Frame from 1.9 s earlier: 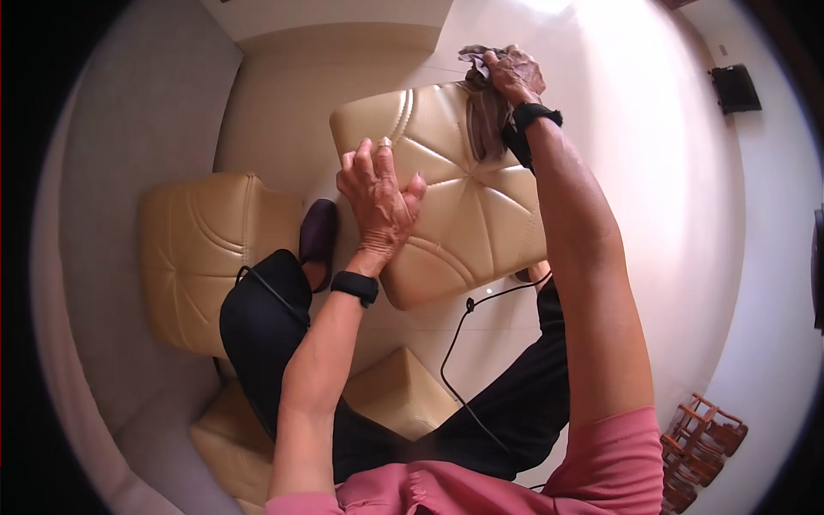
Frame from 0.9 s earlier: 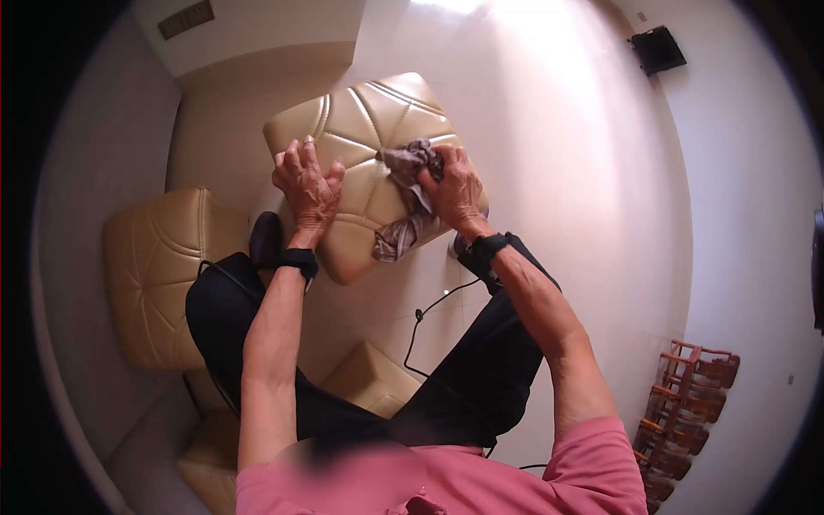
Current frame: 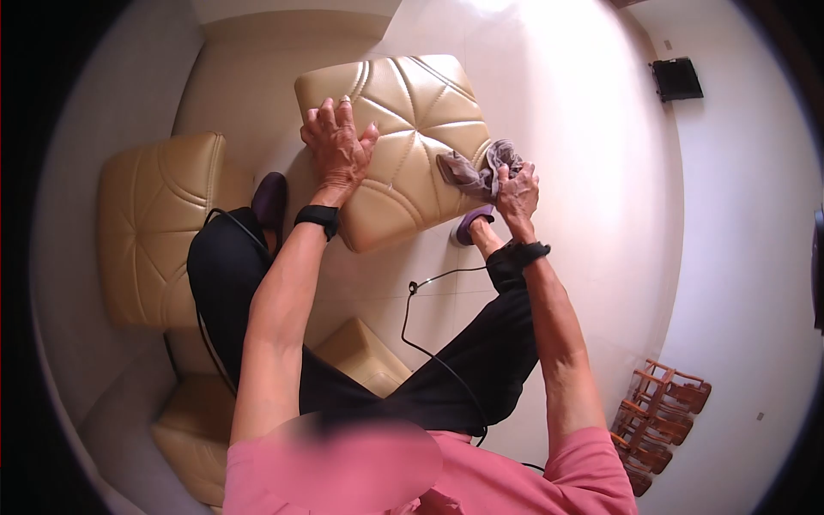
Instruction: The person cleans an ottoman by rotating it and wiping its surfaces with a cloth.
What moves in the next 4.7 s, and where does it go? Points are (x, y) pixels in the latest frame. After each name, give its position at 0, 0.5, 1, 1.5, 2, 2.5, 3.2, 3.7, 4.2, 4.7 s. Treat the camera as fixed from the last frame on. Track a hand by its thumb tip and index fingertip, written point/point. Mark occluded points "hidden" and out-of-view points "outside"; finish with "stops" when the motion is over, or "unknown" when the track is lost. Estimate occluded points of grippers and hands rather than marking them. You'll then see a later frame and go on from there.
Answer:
gray-brown cloth: (482, 171) (400, 164) (365, 73) (329, 128) (291, 100) (333, 217) (456, 177) (368, 208) (383, 129) (356, 85)
left hand: (372, 125)/(347, 102) (366, 116)/(348, 93) (347, 118)/(333, 97) (316, 145)/(299, 124) (318, 145)/(304, 126) (249, 126)/(250, 125) (307, 138)/(308, 153) (310, 147)/(316, 155) (316, 137)/(321, 145) (314, 143)/(314, 143)
right hand: (502, 166)/(522, 167) (411, 161)/(433, 143) (349, 44)/(367, 32) (341, 125)/(346, 99) (274, 90)/(271, 71) (274, 175)/(270, 162) (479, 150)/(484, 142) (356, 220)/(366, 197) (366, 91)/(375, 75) (348, 67)/(368, 57)

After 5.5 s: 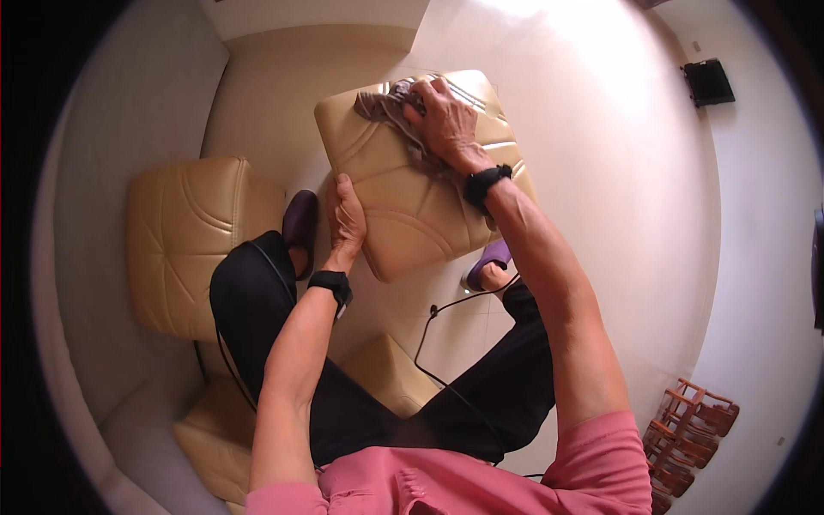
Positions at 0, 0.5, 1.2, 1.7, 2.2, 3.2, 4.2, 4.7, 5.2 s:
gray-brown cloth: (402, 116) (469, 86) (467, 201) (449, 230) (510, 226) (440, 299) (401, 232) (464, 122) (355, 107)
left hand: (340, 175)/(349, 174) (337, 165)/(344, 168) (340, 177)/(345, 176) (351, 180)/(352, 179) (326, 188)/(333, 186) (347, 179)/(350, 179) (332, 189)/(335, 184) (313, 179)/(317, 178) (322, 179)/(327, 180)
right hand: (404, 109)/(412, 92) (468, 65)/(483, 64) (465, 199)/(482, 195) (460, 230)/(472, 213) (542, 212)/(545, 225) (467, 280)/(454, 275) (427, 252)/(433, 222) (465, 77)/(487, 88) (303, 92)/(327, 78)

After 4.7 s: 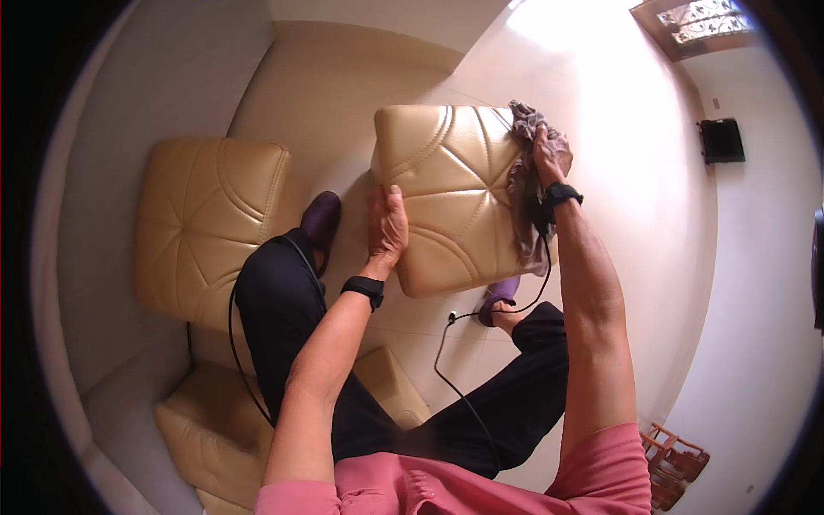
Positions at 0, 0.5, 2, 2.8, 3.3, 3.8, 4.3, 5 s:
tan leather ottoman: (467, 196) (467, 196) (472, 192) (461, 191) (480, 169) (475, 174) (475, 166) (461, 165)
gray-brown cloth: (528, 165) (446, 131) (567, 203) (601, 233) (608, 220) (610, 227) (608, 220) (563, 174)
left hand: (397, 190)/(394, 189) (405, 192)/(402, 193) (417, 192)/(417, 191) (396, 185)/(384, 193) (519, 148)/(488, 116) (494, 146)/(466, 120) (497, 141)/(472, 116) (501, 136)/(479, 113)
right hand: (539, 125)/(551, 138) (402, 102)/(423, 94) (574, 203)/(577, 205) (604, 249)/(612, 238) (610, 236)/(612, 226) (613, 242)/(614, 227) (621, 229)/(609, 222) (568, 181)/(571, 174)

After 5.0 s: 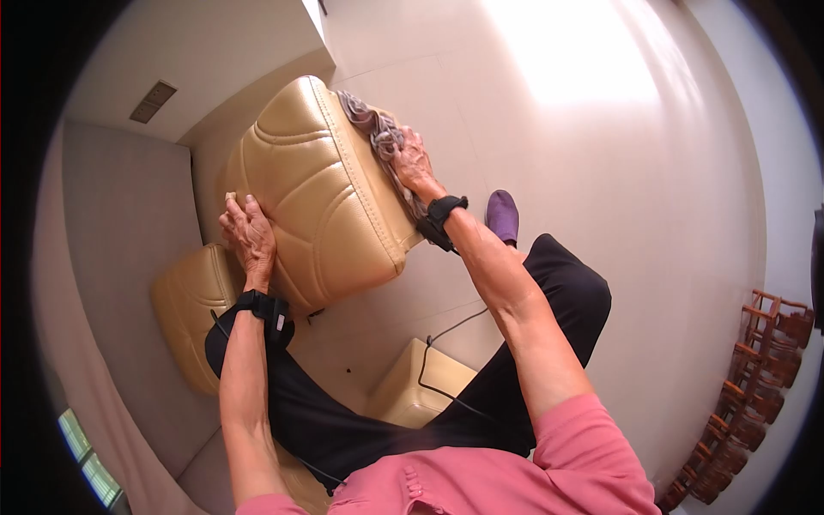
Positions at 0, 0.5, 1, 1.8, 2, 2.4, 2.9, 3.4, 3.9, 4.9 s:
tan leather ottoman: (317, 196) (316, 203) (323, 196) (304, 215) (296, 224) (284, 233) (275, 234) (278, 240) (280, 235) (285, 236)
gray-brown cloth: (382, 139) (387, 169) (380, 115) (426, 257) (407, 268) (382, 306) (339, 212) (316, 146) (364, 301) (394, 279)
left hand: (250, 198)/(231, 194) (248, 204)/(229, 199) (253, 194)/(236, 188) (244, 213)/(224, 211) (243, 220)/(222, 217) (238, 225)/(216, 224) (237, 226)/(216, 225) (241, 227)/(218, 226) (239, 228)/(218, 226) (257, 221)/(232, 217)
right hand: (391, 142)/(396, 129) (384, 154)/(380, 148) (380, 101)/(380, 97) (434, 230)/(444, 235) (417, 247)/(425, 254) (386, 283)/(383, 281) (319, 178)/(333, 174) (304, 138)/(324, 125) (357, 295)/(370, 277) (397, 261)/(404, 257)

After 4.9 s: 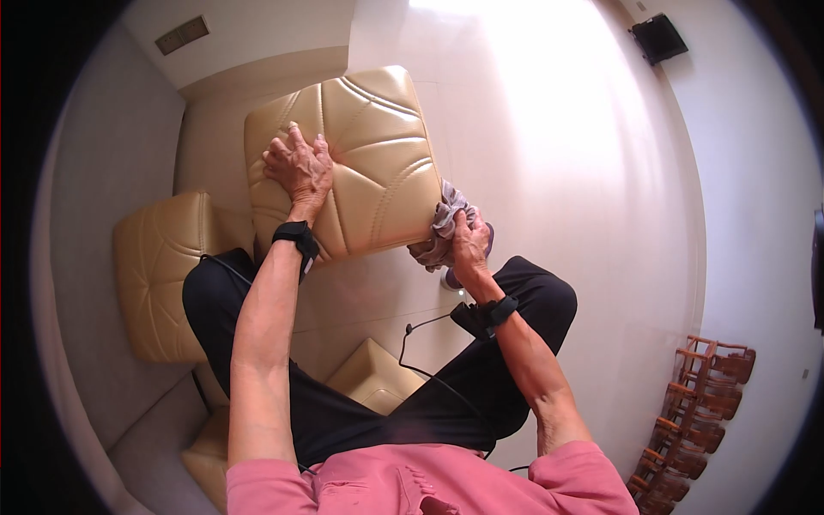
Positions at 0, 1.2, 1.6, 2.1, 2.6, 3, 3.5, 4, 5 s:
tan leather ottoman: (341, 165) (362, 155) (359, 153) (352, 167) (358, 168) (354, 164) (404, 142) (406, 149) (401, 157)
gray-brown cloth: (444, 225) (463, 226) (469, 221) (479, 215) (440, 258) (414, 252) (491, 196) (458, 225) (496, 207)
left hand: (319, 140)/(292, 127) (342, 122)/(316, 100) (349, 121)/(320, 103) (335, 151)/(300, 137) (333, 145)/(300, 130) (329, 146)/(297, 131) (412, 164)/(374, 143) (331, 106)/(308, 87) (328, 135)/(317, 143)
right hand: (457, 207)/(455, 209) (476, 202)/(475, 210) (482, 200)/(479, 207) (494, 201)/(490, 207) (465, 232)/(447, 240) (430, 230)/(420, 242) (505, 189)/(501, 191) (479, 205)/(470, 211) (506, 194)/(507, 202)

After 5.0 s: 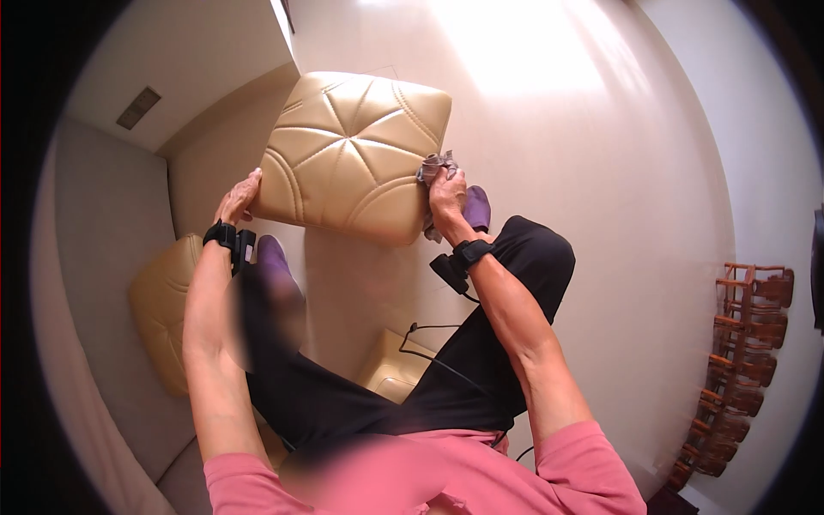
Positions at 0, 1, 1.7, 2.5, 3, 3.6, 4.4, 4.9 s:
tan leather ottoman: (353, 154) (347, 143) (335, 157) (342, 155) (330, 162) stops
gray-brown cloth: (435, 183) (432, 176) (444, 142) (462, 147) (423, 161) (345, 146) (356, 160) (354, 181)
left hand: (254, 167)/(255, 174) (276, 144)/(265, 150) (282, 206)/(272, 202) (362, 185)/(359, 163) (335, 186)/(322, 163) (313, 187)/(298, 166) (298, 196)/(283, 176) (311, 197)/(296, 174)
right hand: (440, 167)/(448, 174) (440, 161)/(450, 169) (452, 139)/(462, 143) (462, 148)/(473, 150) (413, 201)/(425, 172) (335, 158)/(341, 140) (353, 144)/(368, 127) (340, 194)/(351, 175)

